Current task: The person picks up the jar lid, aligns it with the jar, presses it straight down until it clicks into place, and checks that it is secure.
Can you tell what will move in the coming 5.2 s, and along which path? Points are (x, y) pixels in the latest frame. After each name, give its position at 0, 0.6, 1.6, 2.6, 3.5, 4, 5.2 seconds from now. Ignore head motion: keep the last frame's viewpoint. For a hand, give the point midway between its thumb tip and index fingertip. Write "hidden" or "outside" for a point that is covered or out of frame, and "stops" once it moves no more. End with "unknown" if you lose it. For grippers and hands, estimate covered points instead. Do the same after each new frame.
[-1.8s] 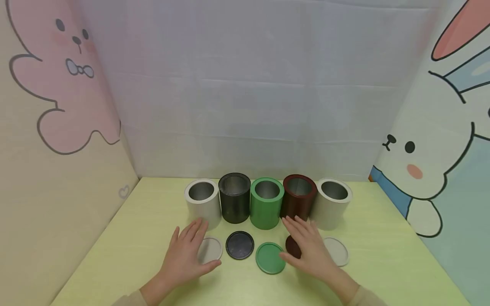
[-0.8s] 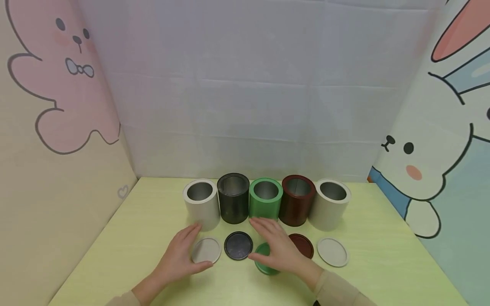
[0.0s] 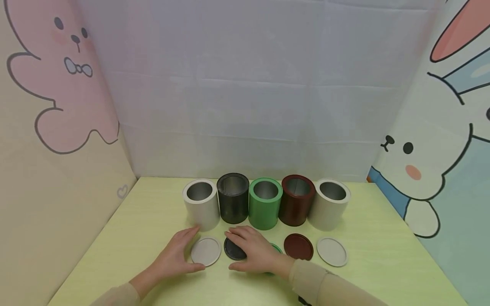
white jar lid: (206, 252) (206, 252) (205, 252) (205, 252) (208, 246) (209, 241) (208, 223)
left hand: (201, 246) (200, 250) (200, 252) (199, 255) (200, 249) (201, 244) (200, 229)
right hand: (226, 249) (215, 251) (209, 251) (209, 252) (213, 246) (216, 240) (216, 222)

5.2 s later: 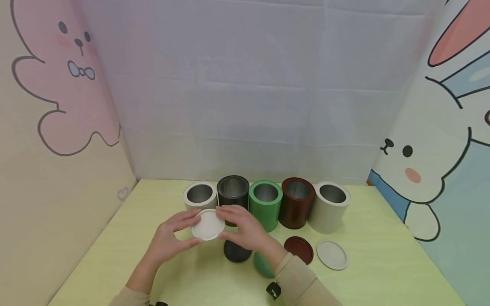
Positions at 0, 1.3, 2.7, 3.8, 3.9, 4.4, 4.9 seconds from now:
white jar lid: (207, 224) (204, 199) (200, 191) stops
left hand: (200, 230) (195, 204) (192, 194) stops
right hand: (216, 224) (212, 199) (206, 190) (205, 191) (206, 191) (205, 196) (205, 196)

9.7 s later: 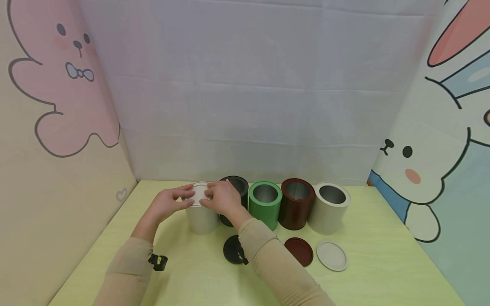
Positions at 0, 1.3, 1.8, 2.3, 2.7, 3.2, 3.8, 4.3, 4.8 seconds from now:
left hand: (193, 197) (193, 196) (191, 196) (192, 196) (197, 203) (211, 217) (227, 234) (231, 243) (231, 249)
right hand: (201, 198) (203, 198) (207, 202) (213, 206) (220, 213) (230, 223) (242, 234) (245, 243) (244, 250)

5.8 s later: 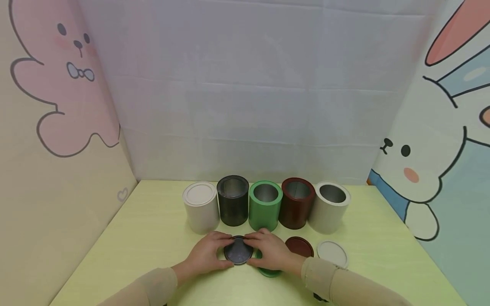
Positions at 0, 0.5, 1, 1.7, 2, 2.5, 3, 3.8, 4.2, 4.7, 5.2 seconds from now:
black jar lid: (238, 250) (239, 250) (241, 243) (244, 234) (246, 229) (244, 217) (241, 209) (238, 196) (236, 189) (234, 183) (233, 185)
left hand: (232, 252) (232, 250) (233, 245) (236, 235) (237, 230) (235, 219) (233, 210) (231, 196) (229, 189) (226, 184) (226, 185)
right hand: (244, 251) (245, 249) (247, 243) (251, 233) (252, 229) (252, 218) (250, 209) (247, 195) (244, 188) (241, 183) (239, 184)

